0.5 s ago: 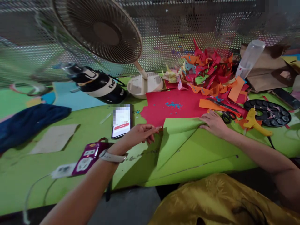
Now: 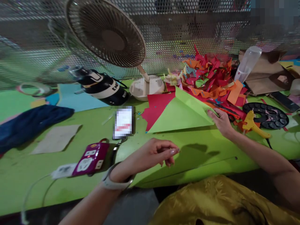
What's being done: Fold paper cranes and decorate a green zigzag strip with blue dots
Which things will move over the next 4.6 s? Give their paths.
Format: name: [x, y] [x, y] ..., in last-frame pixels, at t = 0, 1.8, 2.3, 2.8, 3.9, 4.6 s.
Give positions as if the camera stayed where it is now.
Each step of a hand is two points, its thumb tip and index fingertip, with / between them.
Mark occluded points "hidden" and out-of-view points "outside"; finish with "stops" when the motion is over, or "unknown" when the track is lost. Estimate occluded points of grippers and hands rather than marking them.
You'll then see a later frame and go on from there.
light green triangular folded paper: [180, 115] [174, 115] [174, 115] [171, 111] stops
dark craft knife: [218, 106] [218, 105] [218, 106] [219, 104] [201, 114] [199, 116]
left hand: [179, 152]/[181, 154] [156, 109]/[155, 111] [128, 135]/[125, 131] [185, 144]/[186, 123] [181, 140]/[179, 119] [181, 141]/[180, 120]
right hand: [207, 112]/[211, 118] [226, 111]/[223, 106] [225, 111]/[223, 106] [223, 109]/[222, 106] [209, 116]/[203, 111] [207, 117]/[200, 114]

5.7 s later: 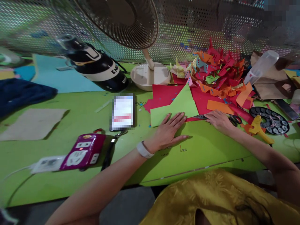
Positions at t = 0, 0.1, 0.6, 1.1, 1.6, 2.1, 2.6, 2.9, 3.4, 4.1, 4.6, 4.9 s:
light green triangular folded paper: [182, 105] [182, 105] [186, 104] [185, 104] [186, 105] [189, 103] stops
dark craft knife: [203, 117] [201, 117] [205, 115] [201, 116] [196, 118] [198, 117] [195, 116] [192, 119] [188, 119] [185, 119] [182, 121] [180, 121]
left hand: [188, 137]/[188, 117] [187, 137]/[188, 117] [190, 135]/[190, 114] [188, 137]/[184, 114] [188, 137]/[184, 115] [188, 133]/[183, 111] [185, 134]/[176, 111] [185, 134]/[177, 111] [185, 133]/[177, 112] [168, 116]/[172, 113] stops
right hand: [207, 120]/[203, 116] [205, 119]/[201, 116] [207, 118]/[203, 114] [203, 119]/[199, 115] [201, 121]/[197, 117] [202, 119]/[200, 115] [198, 118]/[195, 115] [198, 122]/[195, 117] [194, 122]/[190, 119] [191, 121]/[187, 118] [188, 122]/[184, 120] [186, 123]/[183, 120]

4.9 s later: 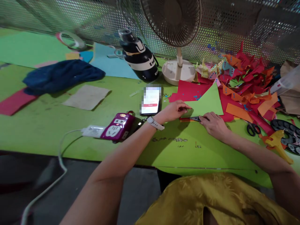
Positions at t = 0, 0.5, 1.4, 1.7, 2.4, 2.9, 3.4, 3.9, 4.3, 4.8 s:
light green triangular folded paper: [210, 103] [210, 103] [207, 105] [207, 105] [208, 104] [207, 104] [221, 100] [206, 117] [205, 119] [208, 117]
light green rectangular paper strip: hidden hidden hidden hidden [231, 117] [242, 108] [246, 109] stops
dark craft knife: [197, 119] [192, 119] [236, 112] [237, 112] hidden hidden hidden hidden hidden hidden
left hand: [187, 111]/[191, 110] [188, 111]/[192, 109] [190, 111]/[184, 102] [188, 111]/[183, 104] [196, 115]/[194, 102] [192, 110]/[187, 108] [187, 115]/[187, 117] [178, 125]/[186, 127] [182, 123]/[185, 124] [202, 127]/[201, 128]
right hand: [202, 122]/[200, 118] [198, 121]/[195, 118] [241, 116]/[238, 112] [241, 116]/[239, 113] [235, 113]/[234, 108] [255, 108]/[263, 98] [232, 117]/[228, 106] [223, 127]/[217, 123] [221, 128]/[215, 127] [218, 130]/[215, 126]

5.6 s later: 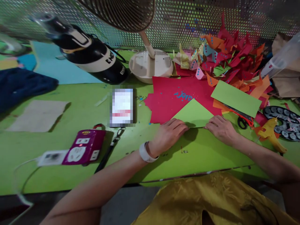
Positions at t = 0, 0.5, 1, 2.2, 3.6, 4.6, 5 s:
left hand: [188, 129]/[187, 129] [188, 128]/[186, 129] [189, 127]/[187, 127] [165, 112]/[165, 111] [184, 124]/[182, 127] [200, 148]/[199, 119] [200, 146]/[197, 119]

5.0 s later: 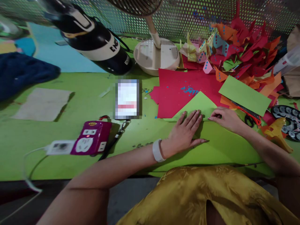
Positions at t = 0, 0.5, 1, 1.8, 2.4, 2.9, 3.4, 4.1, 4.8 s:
light green triangular folded paper: [200, 106] [200, 106] [201, 107] [200, 107] [200, 110] [200, 110] [201, 105] [203, 114] [203, 113]
left hand: [206, 142]/[204, 115] [205, 142]/[203, 115] [205, 141]/[205, 116] [203, 139]/[203, 116] [195, 144]/[192, 118] [181, 146]/[175, 121] [214, 139]/[212, 114] [192, 140]/[192, 124] [183, 127]/[191, 128]
right hand: [208, 118]/[211, 119] [208, 117]/[211, 119] [229, 115]/[231, 117] [204, 138]/[203, 120] [220, 134]/[220, 118] [221, 132]/[219, 117] [222, 132]/[219, 118] [218, 129]/[212, 127] [215, 128]/[208, 127]

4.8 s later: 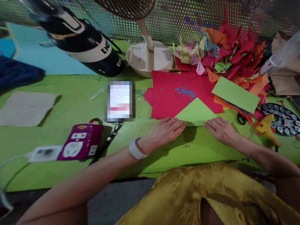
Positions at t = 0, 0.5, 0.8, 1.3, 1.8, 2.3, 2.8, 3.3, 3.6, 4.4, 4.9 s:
left hand: [178, 128]/[186, 128] [182, 121]/[187, 119] [185, 130]/[195, 121] [197, 142]/[196, 119] [197, 141]/[197, 120] [196, 141]/[197, 120] [197, 142]/[195, 118] [196, 143]/[195, 120] [190, 148]/[187, 119] [204, 148]/[193, 118] [217, 150]/[210, 120]
right hand: [209, 126]/[203, 127] [205, 119]/[206, 119] [205, 120]/[207, 120] [208, 121]/[208, 121] [218, 119]/[218, 122] [200, 142]/[200, 123] [202, 141]/[202, 124] [203, 142]/[201, 124] [210, 141]/[209, 123] [214, 138]/[214, 122] [215, 138]/[215, 123]

